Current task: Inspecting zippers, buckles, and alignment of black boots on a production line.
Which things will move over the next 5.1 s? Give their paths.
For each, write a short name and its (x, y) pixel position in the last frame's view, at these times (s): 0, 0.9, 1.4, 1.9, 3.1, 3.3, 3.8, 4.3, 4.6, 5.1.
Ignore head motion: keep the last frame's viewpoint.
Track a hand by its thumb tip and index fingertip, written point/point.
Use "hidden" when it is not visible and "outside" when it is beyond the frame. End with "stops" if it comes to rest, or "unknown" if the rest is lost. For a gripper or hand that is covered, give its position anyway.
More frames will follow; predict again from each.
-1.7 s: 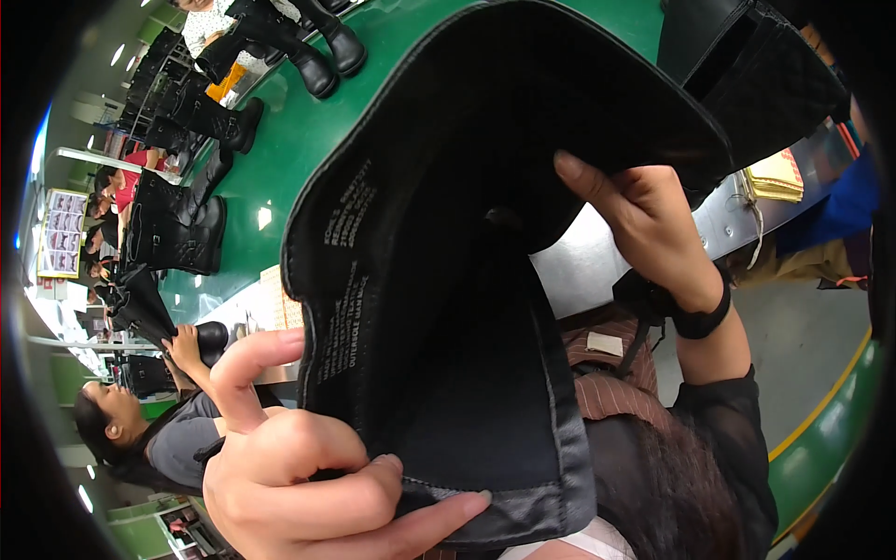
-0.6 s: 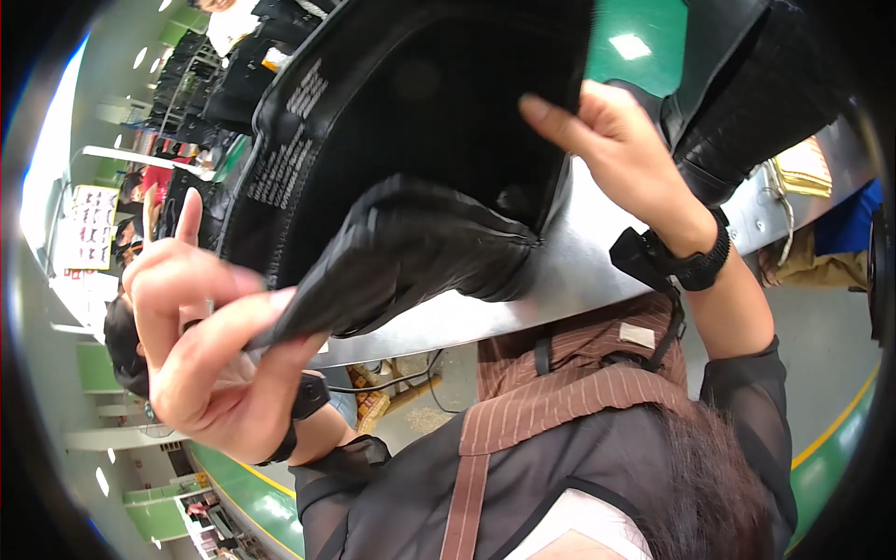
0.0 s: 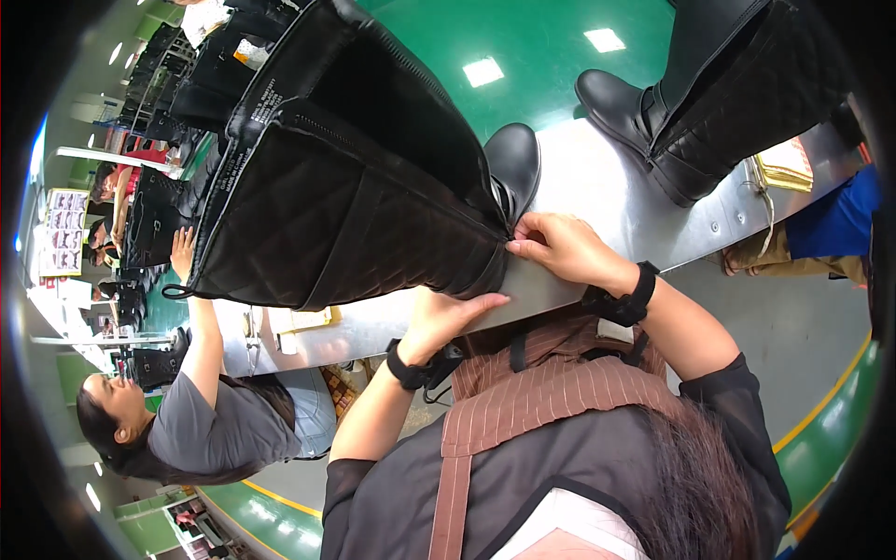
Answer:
black quilted tall boot: (371, 196) (364, 190) (356, 185) (314, 208) (279, 225) stops
black quilted tall boot: (721, 98) (721, 98) (721, 98) (734, 77) (697, 83) (654, 74) (641, 63) (675, 83) (669, 70) (674, 68)
left hand: (504, 300)/(487, 270) (507, 280)/(488, 264) (512, 272)/(502, 251) (417, 270)/(392, 256) (557, 64)/(579, 52) (528, 39)/(557, 80) (503, 4)/(513, 22) (570, 209)/(567, 199) (591, 195)/(584, 203) (606, 162)/(582, 194)
right hand: (515, 247)/(526, 242) (485, 212)/(506, 275) (495, 175)/(479, 257) unknown

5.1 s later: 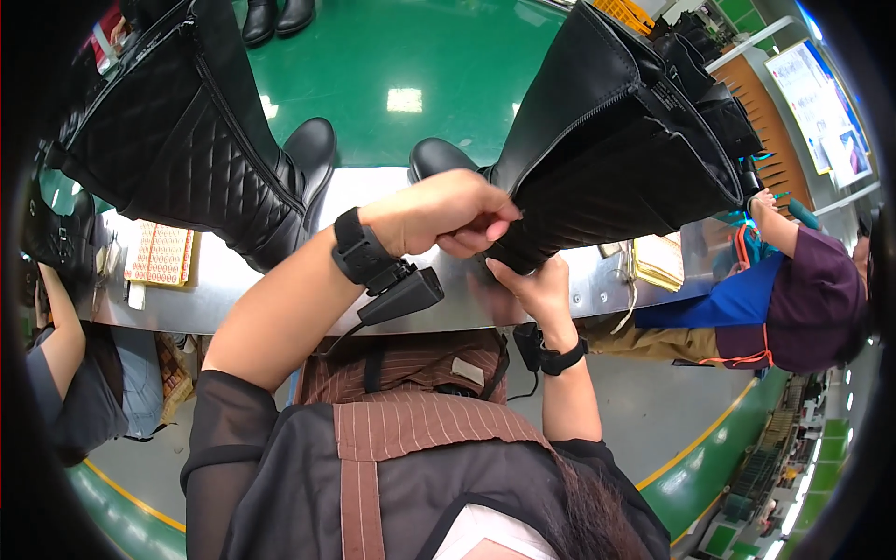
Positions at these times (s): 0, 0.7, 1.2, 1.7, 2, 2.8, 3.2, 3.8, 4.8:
black quilted tall boot: (595, 161) (611, 151) (578, 150) (581, 146) (577, 145) (552, 147) (540, 145) (579, 147) (609, 147)
left hand: (509, 215)/(481, 234) (604, 143)/(526, 175) (564, 151)/(565, 76) (575, 165)/(539, 123) (570, 127)/(540, 148) (559, 192)/(530, 198) (333, 256)/(323, 272) (570, 64)/(597, 38) (572, 127)/(571, 40)
right hand: (493, 264)/(508, 238) (474, 264)/(489, 239) (465, 269)/(484, 233) (465, 266)/(485, 229) (464, 266)/(485, 228) (463, 264)/(482, 229) (464, 263)/(484, 228) (464, 263)/(487, 225) (622, 269)/(633, 270)

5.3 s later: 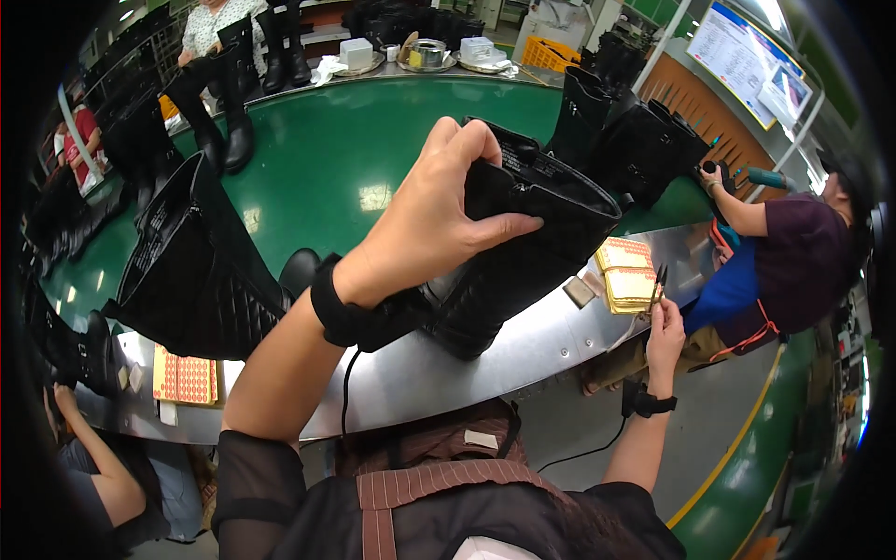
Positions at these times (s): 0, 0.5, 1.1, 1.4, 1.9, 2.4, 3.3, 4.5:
black quilted tall boot: (203, 280) (203, 280) (203, 280) (203, 280) (203, 280) (203, 280) (207, 295) (230, 349)
black quilted tall boot: (511, 238) (531, 258) (534, 265) (533, 269) (540, 255) (550, 255) (534, 279) (533, 314)
metal thread snips: (658, 287) (622, 300) (597, 263) (579, 261) (628, 278) (634, 289) hidden hidden
left hand: (529, 226)/(489, 169) (540, 236)/(514, 202) (536, 246)/(507, 210) (537, 249)/(513, 207) (552, 250)/(505, 203) (504, 259)/(489, 161) (292, 381)/(259, 338) (356, 368)/(351, 340)
right hand: (659, 305)/(657, 303) (605, 309)/(633, 290) (580, 274)/(612, 258) (564, 276)/(598, 255) (614, 272)/(621, 268) (526, 355)/(543, 278) (460, 360)/(465, 334) (443, 371)/(434, 325)

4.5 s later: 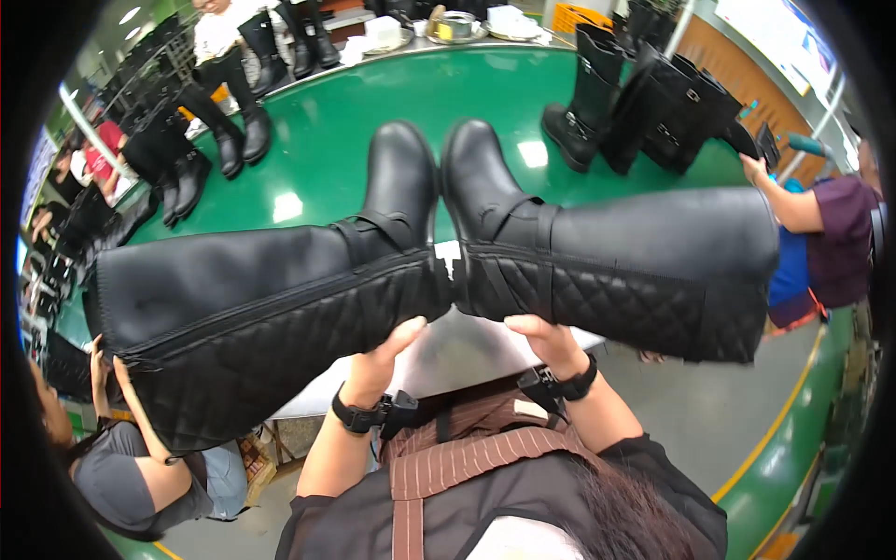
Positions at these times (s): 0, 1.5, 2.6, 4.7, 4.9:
black quilted tall boot: (287, 308) (570, 288) (375, 124) (575, 296) (559, 321)
black quilted tall boot: (595, 266) (485, 170) (452, 94) (563, 385) (584, 402)
left hand: (418, 325)/(412, 297) (390, 227)/(402, 207) (355, 229)/(385, 212) (423, 249)/(466, 266) (446, 291)/(465, 272)
right hand: (506, 326)/(497, 279) (499, 220)/(469, 221) (520, 210)/(499, 203) (595, 286)/(581, 260) (597, 300)/(591, 267)

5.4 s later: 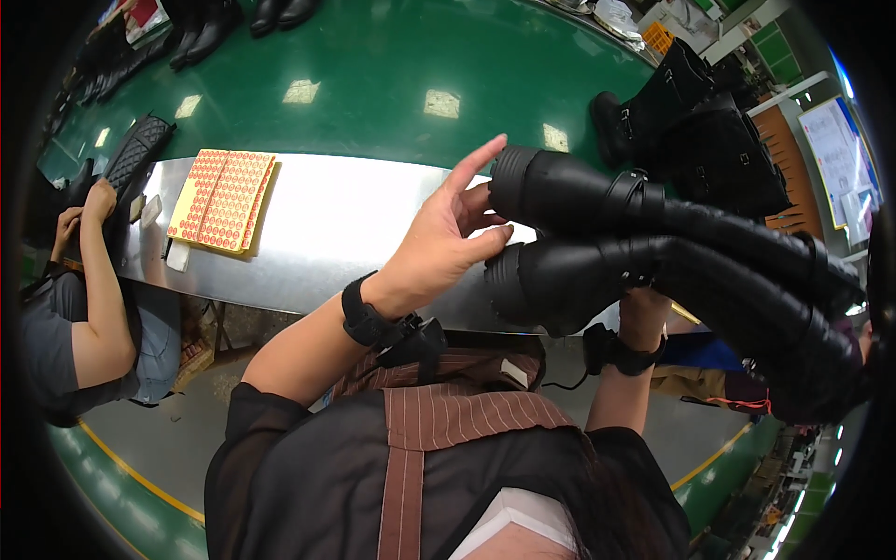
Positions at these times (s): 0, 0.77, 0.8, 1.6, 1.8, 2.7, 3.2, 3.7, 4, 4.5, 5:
black quilted tall boot: (658, 217) (710, 187) (718, 190) (819, 165) (751, 84) outside outside stops
black quilted tall boot: (672, 294) (603, 159) (605, 160) (516, 79) (483, 20) outside outside stops
left hand: (514, 234)/(507, 147) (517, 281)/(541, 223) (512, 278)/(542, 219) (515, 215)/(476, 157) (502, 180)/(450, 130) (467, 39)/(467, 11) (474, 75)/(468, 57) (488, 112)/(479, 100) (461, 164)/(455, 159) (411, 179)/(414, 184) (354, 185)/(362, 190)
right hand: (624, 274)/(650, 239) (572, 267)/(608, 228) (564, 274)/(602, 234) (555, 304)/(573, 271) (574, 302)/(587, 281) (574, 301)/(580, 290) (570, 297)/(575, 290) (567, 287)/(570, 286) (567, 287)/(571, 286) (607, 314)/(610, 304) (815, 406)/(816, 413)

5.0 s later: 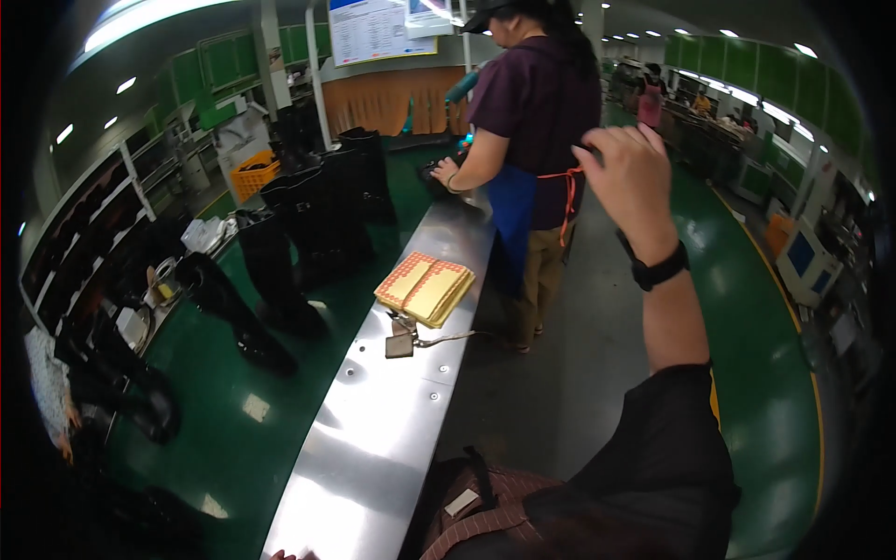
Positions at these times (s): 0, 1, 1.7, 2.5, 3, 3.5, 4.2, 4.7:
black quilted tall boot: (119, 392) (119, 392) (119, 392) (143, 365) (143, 366) (122, 383) stops
black buckled tall boot: (277, 273) (277, 273) (277, 273) (277, 273) (277, 273) (277, 273) (277, 273) (253, 323)
left hand: (275, 558)/(282, 551) outside (164, 475)/(171, 479) (191, 420)/(181, 406) (190, 409)/(179, 402) (188, 397)/(191, 391) outside/(294, 552) outside/(307, 559)
right hand: (587, 150)/(597, 146) (279, 227)/(238, 212) (319, 436)/(285, 420) (348, 427)/(343, 430) (346, 428)/(344, 430) (336, 426)/(333, 430) (270, 276)/(246, 243) (226, 306)/(185, 288)

